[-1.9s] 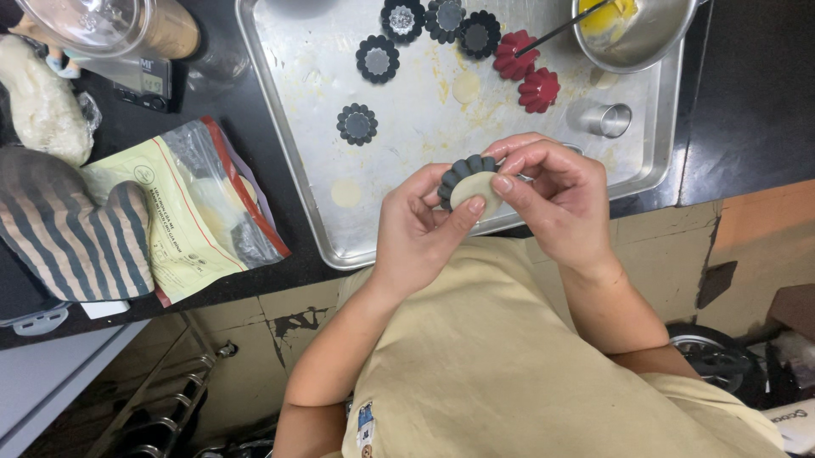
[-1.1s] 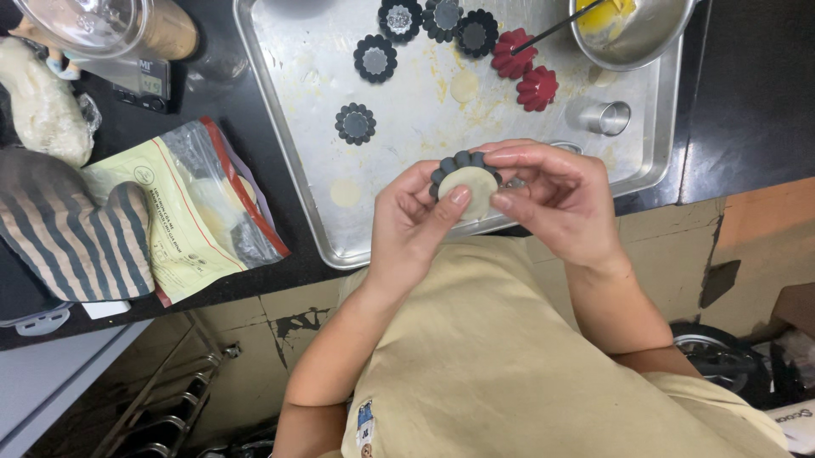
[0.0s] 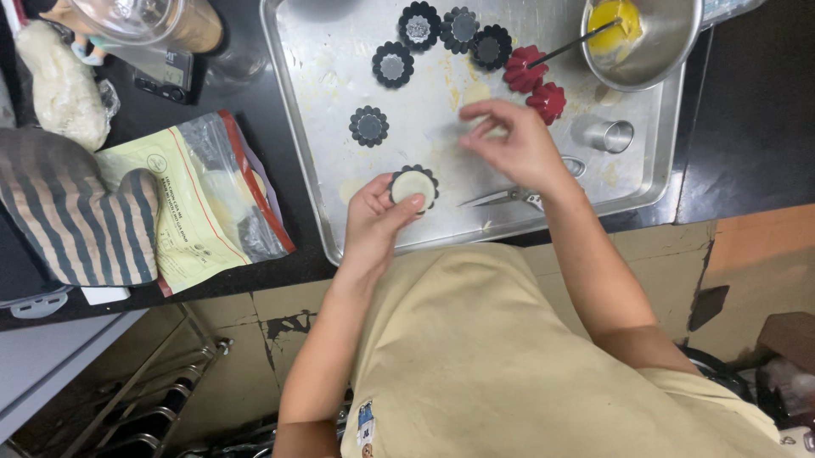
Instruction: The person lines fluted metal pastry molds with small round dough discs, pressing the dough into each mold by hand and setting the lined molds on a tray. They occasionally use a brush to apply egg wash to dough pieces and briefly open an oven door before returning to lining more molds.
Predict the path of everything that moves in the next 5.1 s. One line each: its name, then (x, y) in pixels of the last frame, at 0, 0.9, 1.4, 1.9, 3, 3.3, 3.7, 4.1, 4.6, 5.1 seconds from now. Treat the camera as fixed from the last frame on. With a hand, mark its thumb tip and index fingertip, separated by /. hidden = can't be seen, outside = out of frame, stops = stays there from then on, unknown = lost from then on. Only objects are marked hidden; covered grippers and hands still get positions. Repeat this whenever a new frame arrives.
dark fluted metal mold: (414, 187) (374, 183) (378, 184) (403, 184) (468, 265) (459, 254) (451, 248) (437, 217) (402, 192) (318, 114)
round dough disc: (413, 191) (377, 184) (383, 189) (413, 191) hidden hidden hidden hidden hidden hidden
dark fluted metal mold: (392, 64) (413, 101) (443, 133) (433, 216) (456, 301) (458, 273) (456, 262) (441, 227) (403, 200) (317, 119)
left hand: (422, 198)/(416, 177) (350, 188)/(363, 174) (389, 196)/(378, 172) (402, 198)/(404, 171) (469, 287)/(458, 259) (457, 272)/(448, 252) (453, 271)/(442, 249) (441, 236)/(434, 225) (408, 206)/(403, 200) (330, 107)/(308, 87)
right hand: (461, 143)/(460, 113) (424, 125)/(421, 78) (483, 106)/(443, 109) (444, 223)/(470, 169) (486, 276)/(491, 259) (472, 271)/(472, 253) (463, 268)/(462, 250) (443, 245)/(441, 226) (415, 220)/(412, 199) (367, 157)/(366, 107)

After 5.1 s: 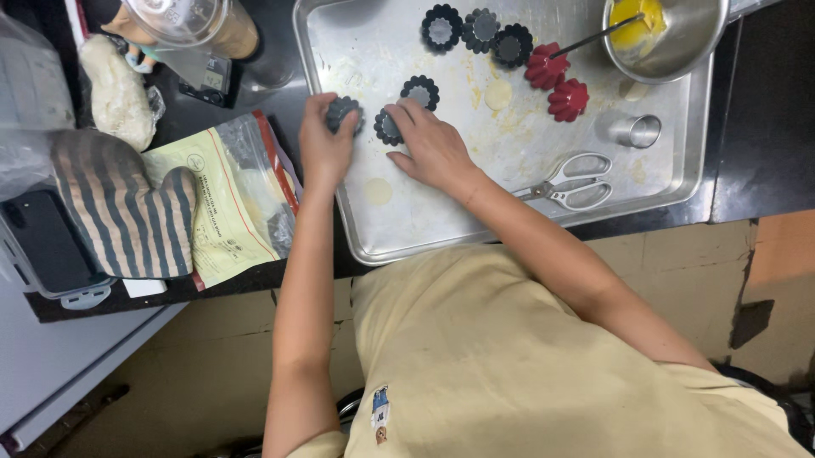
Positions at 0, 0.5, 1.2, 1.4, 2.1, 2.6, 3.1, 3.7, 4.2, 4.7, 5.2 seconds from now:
dark fluted metal mold: (344, 117) (355, 98) stops
dark fluted metal mold: hidden (416, 149) (424, 162) (429, 167) (436, 124) stops
dark fluted metal mold: (388, 126) (459, 125) (490, 153) (475, 153) stops
round dough disc: (377, 192) (377, 192) (377, 192) (377, 192) (377, 192) (377, 192) (377, 192) (377, 192) (377, 192) (415, 169) (412, 176)
black-handled pastry brush: (595, 37) (595, 37) (595, 37) (595, 37) (595, 37) (710, 28) (608, 111) (504, 195) (558, 183) (577, 168) (535, 177)
left hand: (355, 110)/(334, 92) (397, 153)/(387, 126) (418, 179)/(424, 170) (426, 188)/(427, 169) (391, 202)/(381, 199) (434, 172)/(430, 169) (396, 184)/(386, 180) (397, 186)/(389, 185) (400, 186)/(397, 184) (405, 191)/(407, 185) (398, 184)/(393, 182)
right hand: (390, 158)/(390, 109) (459, 125)/(449, 109) (476, 164)/(492, 140) (471, 172)/(478, 161) (565, 100)/(574, 92) (712, 27)/(718, 25) unknown

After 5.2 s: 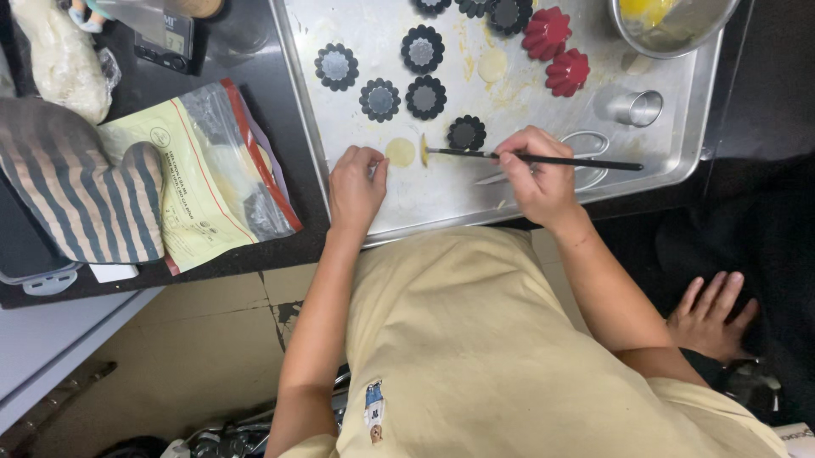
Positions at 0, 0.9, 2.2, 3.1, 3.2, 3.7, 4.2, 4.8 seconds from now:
dark fluted metal mold: (379, 99) (379, 99) (413, 136) (416, 151) (415, 153) stops
round dough disc: (400, 153) (406, 156) (420, 154) (426, 165) stops
black-handled pastry brush: (530, 158) (673, 64) stops
left hand: (385, 162)/(380, 159) (396, 162)/(391, 155) (416, 144)/(412, 133) (420, 169)/(408, 138) (419, 165)/(409, 139) (418, 169)/(405, 135) (421, 177)/(405, 134) (395, 166)/(406, 150)
right hand: (498, 152)/(496, 152) (630, 88)/(622, 92) (443, 130)/(429, 125) (437, 150)/(425, 133) (436, 150)/(423, 135) (435, 164)/(417, 133) (442, 165)/(417, 129) (432, 172)/(417, 132)

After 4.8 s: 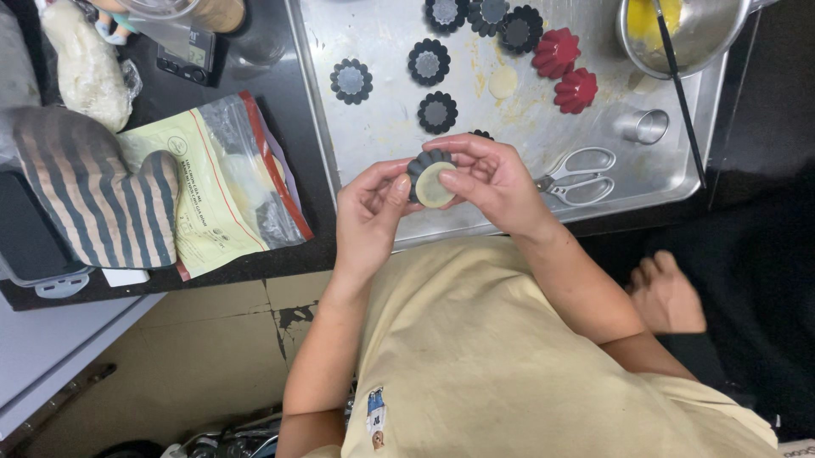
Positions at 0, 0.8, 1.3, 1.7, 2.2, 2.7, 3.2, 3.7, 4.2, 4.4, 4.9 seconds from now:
dark fluted metal mold: (432, 174) (433, 175) (440, 178) (443, 175) (436, 170) (384, 151) (382, 158) (400, 165) (404, 167) (406, 168) (421, 177)
dark fluted metal mold: (479, 135) (479, 135) (479, 135) (479, 135) (479, 135) (479, 135) (483, 153) (493, 151) (493, 154) (486, 173) (428, 195)
round dough disc: (436, 184) (438, 186) (445, 187) (449, 183) (436, 179) (384, 157) (382, 163) (402, 171) (406, 173) (409, 174) hidden
left hand: (407, 179)/(417, 163) (408, 180)/(417, 164) (415, 182)/(425, 165) (416, 180)/(424, 162) (402, 175)/(416, 163) (389, 164)/(370, 145) (383, 170)/(369, 152) (381, 180)/(383, 156) (405, 179)/(392, 160) (397, 180)/(393, 160) (401, 187)/(411, 169)
right hand: (443, 185)/(429, 146) (446, 174)/(432, 147) (450, 168)/(437, 145) (441, 187)/(439, 147) (452, 208)/(441, 136) (489, 157)/(500, 116) (476, 168)/(474, 126) (516, 147)/(487, 130) (528, 141)/(483, 134) (507, 173)/(485, 145) (425, 210)/(438, 166)

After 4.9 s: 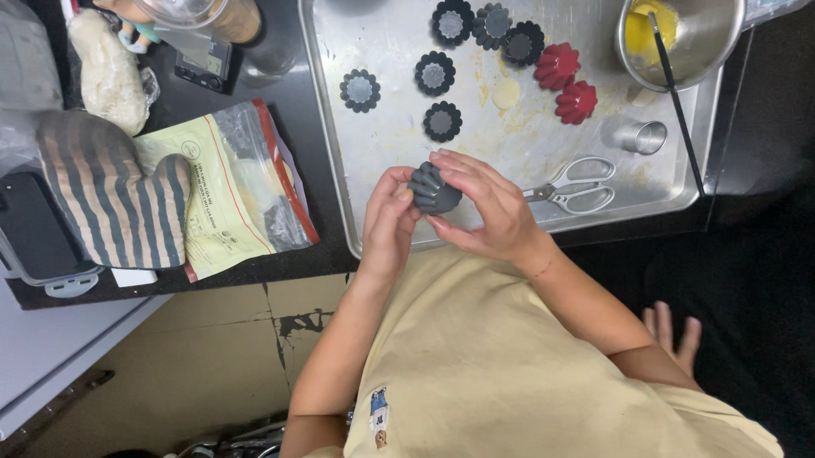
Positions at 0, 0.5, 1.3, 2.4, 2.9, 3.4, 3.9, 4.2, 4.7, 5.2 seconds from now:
dark fluted metal mold: (427, 182) (457, 225) (453, 247) (376, 143) (371, 136) stops
dark fluted metal mold: (437, 191) (457, 233) (453, 253) (377, 146) hidden hidden hidden hidden hidden hidden
round dough disc: hidden hidden hidden hidden (284, 174) (295, 182) (401, 183) (392, 185) (381, 163) (381, 163)
round dough disc: hidden hidden hidden hidden hidden hidden hidden (411, 177) (408, 182) (381, 184)
round dough disc: hidden hidden hidden hidden hidden hidden hidden (416, 177) (411, 181) (462, 168)
left hand: (406, 192)/(416, 175) (450, 255)/(441, 234) (452, 272)/(441, 248) (385, 147)/(368, 130) (275, 189)/(258, 186) (279, 187)/(265, 187) (402, 192)/(409, 187) (395, 191)/(394, 184) (414, 194)/(408, 186) (370, 187)/(366, 186)
right hand: (429, 215)/(444, 171) (464, 249)/(468, 225) (468, 267)/(467, 247) (404, 158)/(397, 125) (294, 182)/(285, 159) (303, 181)/(302, 172) (414, 199)/(414, 180) (426, 177)/(422, 175) (419, 182)/(411, 182) (518, 141)/(519, 130)

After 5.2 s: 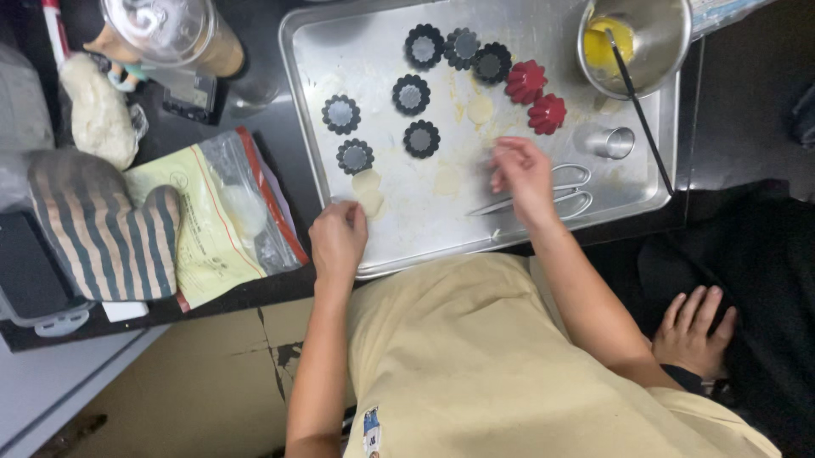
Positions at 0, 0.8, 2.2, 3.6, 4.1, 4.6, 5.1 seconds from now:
black-handled pastry brush: (638, 108) (738, 146) (613, 183) (582, 176) (713, 102) (539, 192) (506, 208)
round dough disc: (369, 201) (369, 201) (369, 201) (370, 205) (415, 191) stops
left hand: (358, 207)/(354, 206) (416, 183)/(409, 184) (433, 183)/(429, 180) (370, 214)/(362, 205) (394, 193)/(388, 187) (402, 195)/(393, 194) (399, 195)/(393, 191)
right hand: (497, 154)/(497, 144) (788, 154)/(775, 152) (616, 186)/(605, 181) (595, 171)/(586, 169) (737, 84)/(725, 80) (533, 192)/(523, 191) (522, 206)/(517, 204)

